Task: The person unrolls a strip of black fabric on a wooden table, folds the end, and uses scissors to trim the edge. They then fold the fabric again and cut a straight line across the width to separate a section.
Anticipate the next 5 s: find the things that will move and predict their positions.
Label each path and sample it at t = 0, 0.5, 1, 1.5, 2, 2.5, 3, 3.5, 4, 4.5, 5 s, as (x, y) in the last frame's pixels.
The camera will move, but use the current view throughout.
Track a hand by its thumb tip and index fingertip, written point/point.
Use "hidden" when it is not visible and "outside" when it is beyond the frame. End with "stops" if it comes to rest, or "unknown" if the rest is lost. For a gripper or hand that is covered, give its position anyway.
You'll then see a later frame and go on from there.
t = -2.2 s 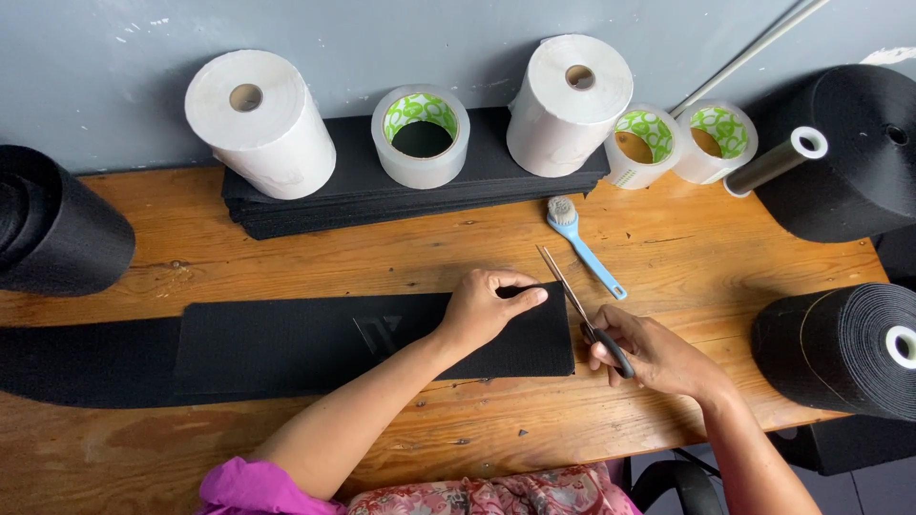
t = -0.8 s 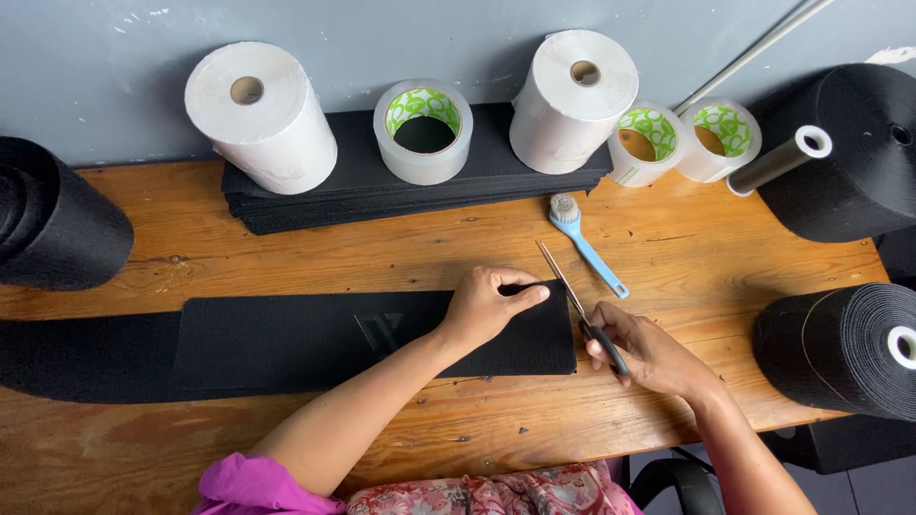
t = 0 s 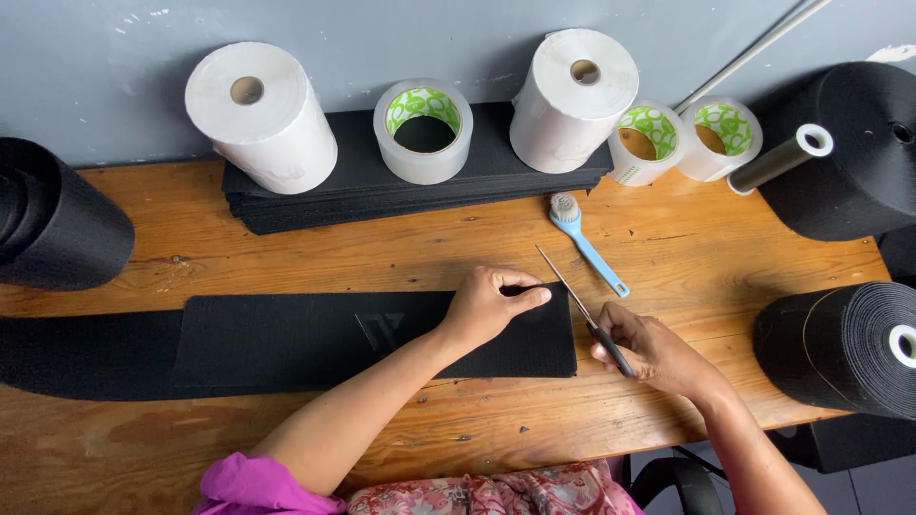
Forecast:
black-handled scissors: (591, 322) (602, 327) (607, 331) (635, 309) (671, 256) stops
black fabric strip with logo: (366, 338) (369, 336) (369, 335) (371, 334) (368, 326) (348, 319) (346, 315) (332, 320) (319, 326) stops
left hand: (547, 294)/(549, 289) (548, 299)/(552, 294) (554, 311)/(554, 303) (553, 307)/(553, 302) (546, 280)/(546, 276) (506, 223)/(502, 216) (489, 211)/(484, 202) (542, 240)/(542, 171) (526, 266)/(518, 255) (529, 265)/(534, 178) (524, 252)/(509, 243)
right hand: (592, 351)/(607, 346) (605, 358)/(624, 346) (614, 363)/(645, 348) (640, 340)/(664, 342) (688, 283)/(705, 267) (545, 291)/(553, 270) (522, 272)/(530, 279) stops

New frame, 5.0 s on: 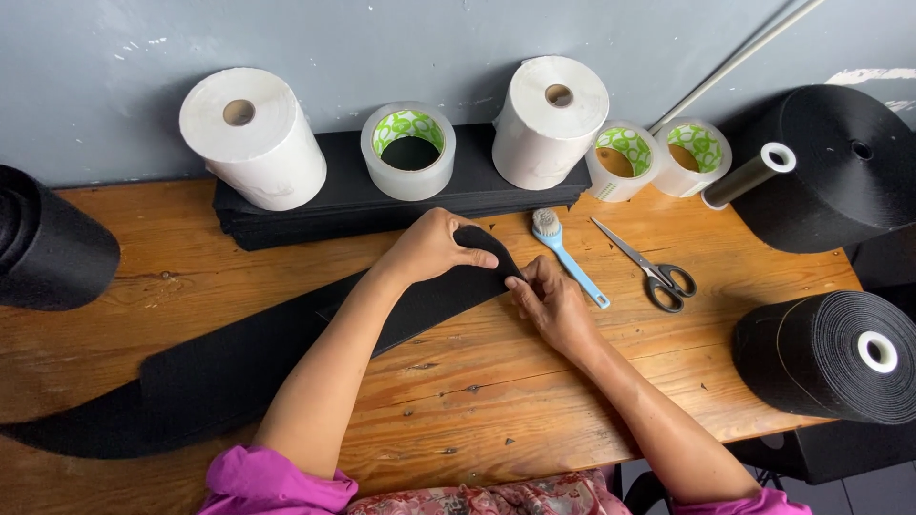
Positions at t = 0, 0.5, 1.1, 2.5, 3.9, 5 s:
black-handled scissors: (650, 269) (650, 269) (650, 269) (650, 269) (649, 258) (521, 309)
black fabric strip with logo: (301, 333) (300, 333) (294, 336) (293, 335) (286, 337) (284, 342)
left hand: (505, 264)/(491, 255) (495, 262)/(480, 245) (500, 265)/(488, 253) (490, 263)/(476, 258) (489, 259)/(486, 251) (489, 259)/(463, 258)
right hand: (508, 282)/(516, 289) (508, 281)/(515, 291) (528, 269)/(526, 282) (542, 264)/(546, 273) (632, 305)/(615, 280) (503, 358)/(503, 359)

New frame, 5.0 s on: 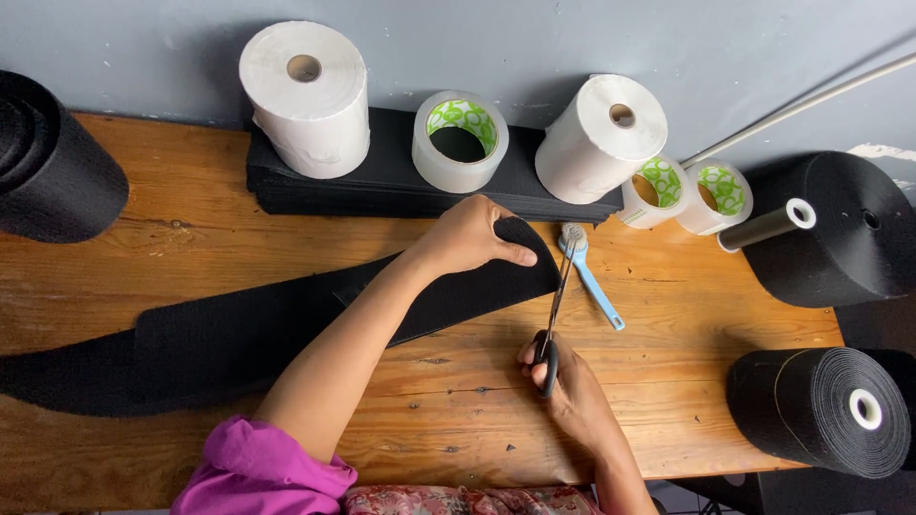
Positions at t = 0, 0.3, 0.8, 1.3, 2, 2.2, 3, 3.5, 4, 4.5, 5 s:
left hand: (536, 264)/(510, 258) (534, 264)/(511, 259) (534, 262)/(513, 257) (535, 262)/(509, 258) (533, 266)/(502, 259) (534, 267)/(509, 263) (531, 273)/(481, 238) stops
right hand: (538, 364)/(527, 365) (536, 357)/(525, 360) (534, 353)/(525, 357) (534, 353)/(525, 358) (538, 355)/(536, 374) (538, 357)/(538, 381) (547, 354)/(533, 380) (547, 356)/(532, 387) (558, 361)/(524, 374) (556, 364)/(519, 369) (553, 357)/(519, 362)

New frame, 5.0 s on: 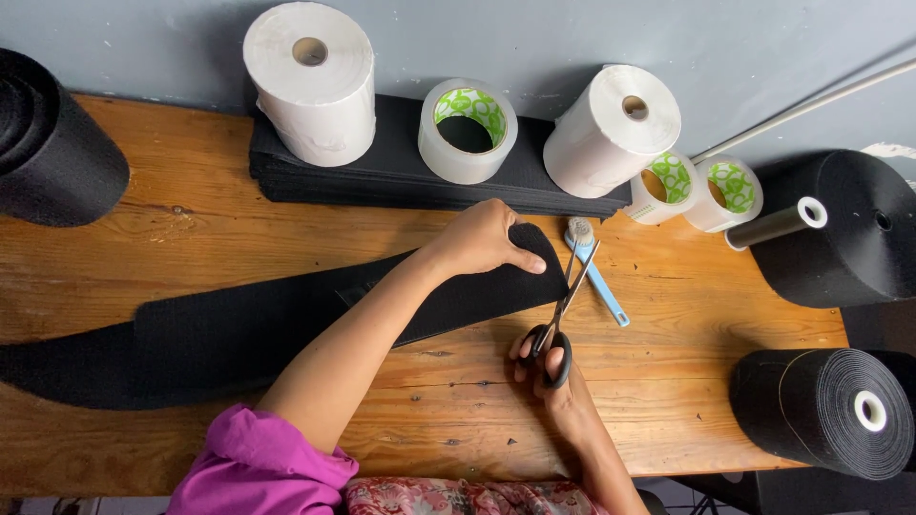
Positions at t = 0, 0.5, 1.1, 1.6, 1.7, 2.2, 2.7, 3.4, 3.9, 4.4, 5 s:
black-handled scissors: (557, 319) (555, 318) (642, 320) (658, 296) (657, 292) (675, 309) stops
black fabric strip with logo: (315, 312) (314, 313) (314, 314) (323, 312) (325, 311) (336, 303) (349, 297) (515, 278) (522, 283) (524, 288) (528, 290)
left hand: (542, 272)/(488, 226) (541, 272)/(488, 226) (537, 274)/(484, 228) (539, 281)/(488, 238) (539, 283)/(490, 238) (537, 282)/(528, 266) (550, 284)/(533, 240) (423, 280)/(412, 243) (394, 291)/(401, 275) (383, 293)/(406, 266) (382, 296)/(368, 290)
right hand: (561, 353)/(524, 357) (552, 350)/(527, 362) (634, 362)/(644, 359) (663, 321)/(691, 321) (670, 309)/(691, 303) (536, 258)/(543, 254) (557, 255)/(572, 252) (708, 230)/(719, 233) (701, 231)/(710, 234) (700, 236)/(708, 237) (703, 241)/(708, 245)

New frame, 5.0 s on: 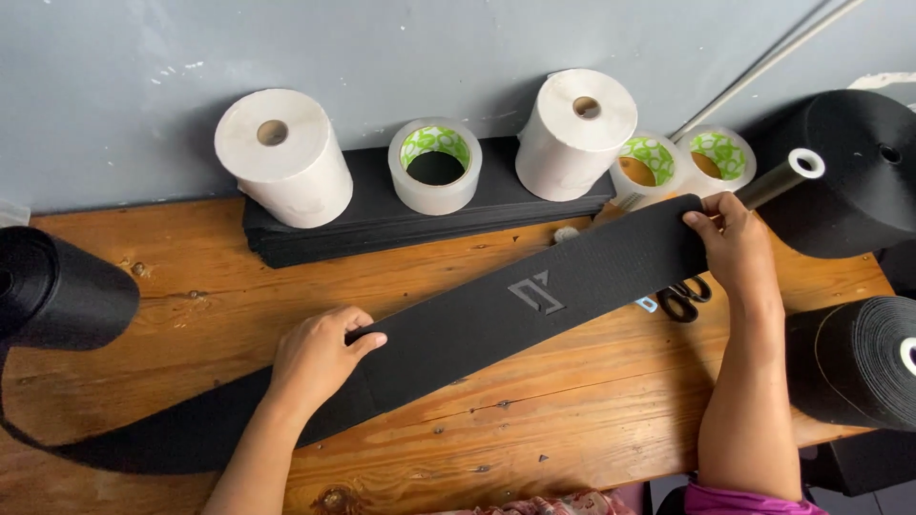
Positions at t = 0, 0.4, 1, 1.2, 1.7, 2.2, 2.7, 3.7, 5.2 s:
black fabric strip with logo: (522, 303) (456, 333) (459, 329) (502, 323) (575, 306) (581, 305) (577, 315) stops
left hand: (381, 338)/(368, 334) (300, 353)/(294, 352) (300, 356)/(292, 356) (356, 345)/(353, 336) (449, 326)/(441, 315) (452, 323)/(440, 313) (443, 324)/(437, 313) (182, 357)/(83, 318) (415, 331)/(418, 318)
right hand: (692, 217)/(699, 220) (623, 254)/(632, 262) (617, 260)/(634, 261) (659, 253)/(671, 247) (735, 232)/(750, 218) (734, 246)/(770, 202) (465, 305)/(465, 294) (458, 317)/(462, 306) (456, 319)/(466, 307)

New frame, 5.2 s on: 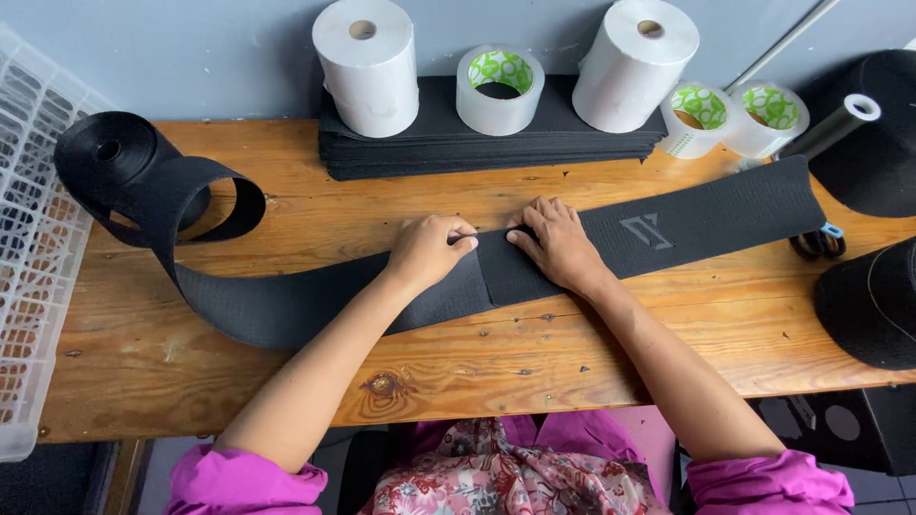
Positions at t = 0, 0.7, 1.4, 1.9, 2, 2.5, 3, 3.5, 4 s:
right hand: (509, 237)/(518, 230) (509, 238)/(517, 230) (505, 242)/(515, 234) (505, 244)/(518, 236) (506, 244)/(517, 235) (505, 245)/(517, 235) (507, 246)/(516, 236) (506, 244)/(513, 232) (494, 302)/(498, 223)

